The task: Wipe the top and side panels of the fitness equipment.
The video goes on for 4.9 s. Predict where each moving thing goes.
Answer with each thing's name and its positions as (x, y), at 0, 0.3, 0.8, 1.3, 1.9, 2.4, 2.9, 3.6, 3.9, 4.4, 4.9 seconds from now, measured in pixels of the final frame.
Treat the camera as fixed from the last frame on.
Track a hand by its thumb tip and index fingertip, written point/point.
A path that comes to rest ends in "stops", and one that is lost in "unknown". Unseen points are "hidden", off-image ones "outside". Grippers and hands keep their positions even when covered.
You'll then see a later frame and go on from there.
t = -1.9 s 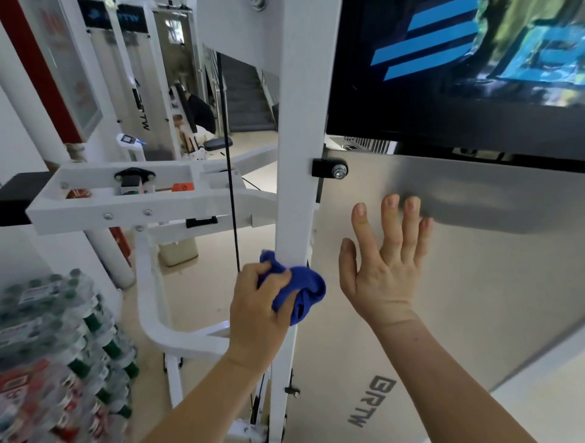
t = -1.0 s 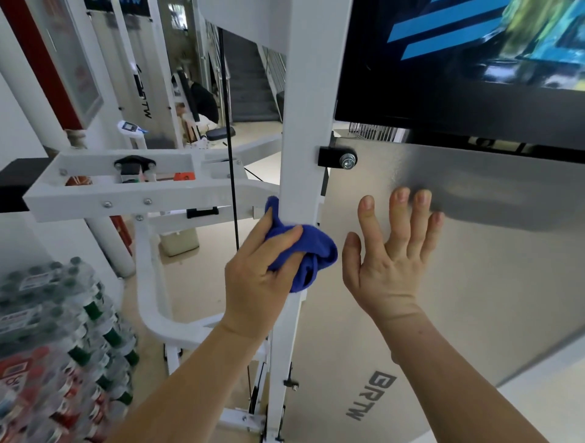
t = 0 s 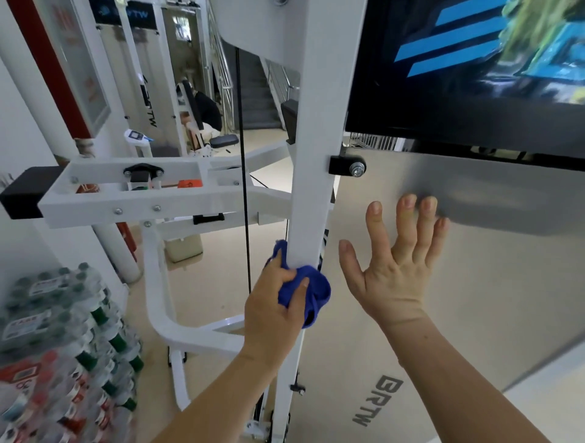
blue cleaning cloth: (303, 287) (302, 276) (290, 327) (290, 337) (288, 346) (264, 345) (231, 369) (154, 326) (152, 318) (143, 289) (143, 263)
left hand: (303, 281)/(297, 273) (309, 270)/(299, 261) (293, 333)/(278, 298) (290, 337)/(278, 309) (292, 347)/(279, 319) (269, 352)/(261, 327) (222, 357)/(225, 328) (145, 313)/(153, 298) (151, 299)/(155, 285) (138, 279)/(153, 267) (107, 266)/(114, 258)
right hand: (348, 238)/(379, 201) (347, 255)/(371, 219) (329, 297)/(342, 266) (328, 295)/(341, 264) (323, 295)/(339, 264) (303, 344)/(307, 313) (257, 356)/(252, 350) (181, 323)/(189, 321) (172, 301)/(178, 297) (131, 300)/(146, 266) (136, 262)/(145, 245)

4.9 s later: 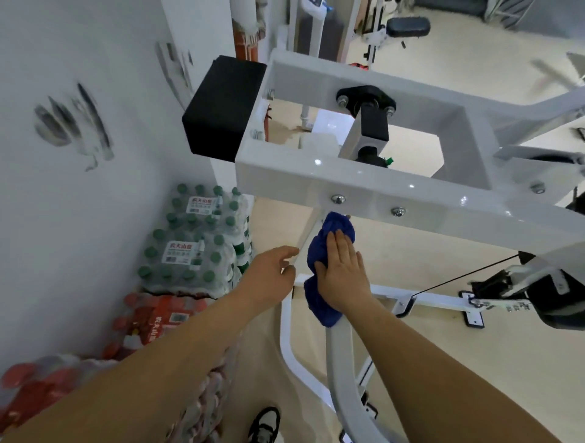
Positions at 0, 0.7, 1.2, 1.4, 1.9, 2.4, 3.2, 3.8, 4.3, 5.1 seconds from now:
blue cleaning cloth: (326, 263) (317, 284) (309, 213) (292, 186) (237, 171) (262, 183) (284, 180) (288, 175) (329, 183) (424, 197)
left hand: (289, 265)/(296, 249) (281, 271)/(286, 256) (263, 212)/(272, 199) (238, 141)/(246, 133) (215, 132)/(220, 96) (215, 132)/(221, 94) (225, 127)/(222, 91) (225, 128)/(225, 97) (225, 127)/(224, 96) (356, 164)/(340, 155)
right hand: (319, 261)/(334, 233) (316, 286)/(317, 267) (318, 220)/(326, 205) (304, 160)/(310, 165) (235, 147)/(264, 142) (263, 170)/(283, 137) (274, 180)/(294, 144) (282, 171)/(304, 148) (323, 188)/(344, 151) (412, 200)/(434, 179)

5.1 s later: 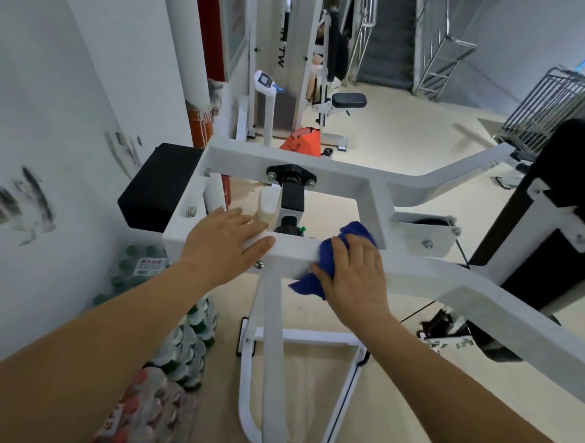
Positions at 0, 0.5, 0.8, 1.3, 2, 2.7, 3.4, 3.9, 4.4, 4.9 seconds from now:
blue cleaning cloth: (331, 259) (334, 267) (411, 271) (405, 274) (446, 275) (472, 276) (258, 243) (237, 387) (274, 335) (273, 303)
left hand: (268, 236)/(262, 225) (288, 245)/(287, 235) (318, 258)/(305, 243) (320, 257)/(306, 242) (319, 257)/(308, 237) (318, 256)/(310, 238) (208, 279)/(214, 257) (232, 366)/(239, 354) (277, 339)/(279, 319) (272, 310)/(274, 285)
right hand: (320, 263)/(339, 243) (328, 264)/(346, 246) (400, 276)/(424, 260) (393, 280)/(414, 258) (437, 281)/(453, 261) (452, 278)/(463, 274) (242, 259)/(252, 253) (275, 367)/(277, 361) (272, 405)/(287, 370) (267, 414)/(269, 387)

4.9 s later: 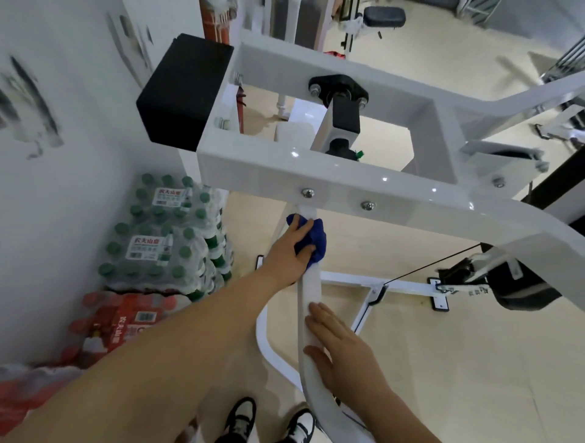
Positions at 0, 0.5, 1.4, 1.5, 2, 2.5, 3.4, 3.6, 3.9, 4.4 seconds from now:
blue cleaning cloth: (311, 239) (310, 250) (326, 415) (324, 395) outside outside outside (261, 425) (264, 382) (261, 349)
left hand: (309, 247)/(311, 220) (308, 259)/(313, 233) (335, 420)/(336, 379) (330, 394)/(333, 358) outside/(358, 426) outside outside (248, 431)/(256, 425) (249, 378)/(250, 368) (247, 351)/(246, 337)
right hand: (307, 345)/(307, 320) (306, 348)/(303, 326) outside outside outside outside outside (261, 409)/(263, 410) (264, 371)/(266, 372) (260, 345)/(268, 331)

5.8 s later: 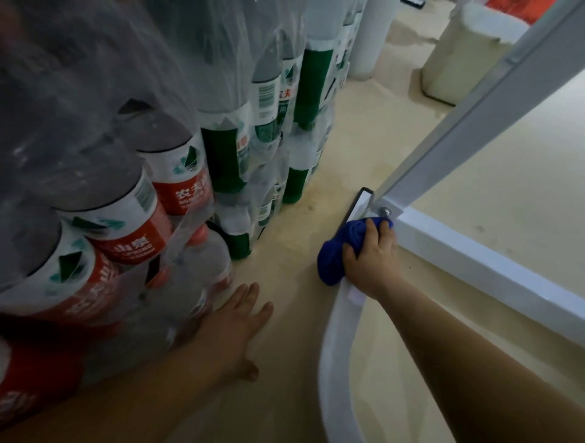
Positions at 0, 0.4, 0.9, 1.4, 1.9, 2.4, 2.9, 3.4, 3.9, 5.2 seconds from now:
blue cleaning cloth: (346, 247) (338, 284) (329, 356) (327, 362) outside outside (326, 390) (324, 392) (336, 348) hidden
left hand: (259, 367)/(274, 296) (260, 369)/(274, 297) (259, 369)/(274, 296) (258, 372)/(273, 297) (284, 387)/(312, 347) outside/(368, 431) (297, 383)/(314, 344) (264, 374)/(287, 336) (253, 365)/(275, 326) unknown
right hand: (347, 244)/(372, 220) (328, 297)/(334, 258) (294, 420)/(295, 375) (300, 396)/(312, 325) outside/(366, 436) outside (313, 428)/(344, 371) (315, 435)/(336, 378) (304, 379)/(326, 326) unknown

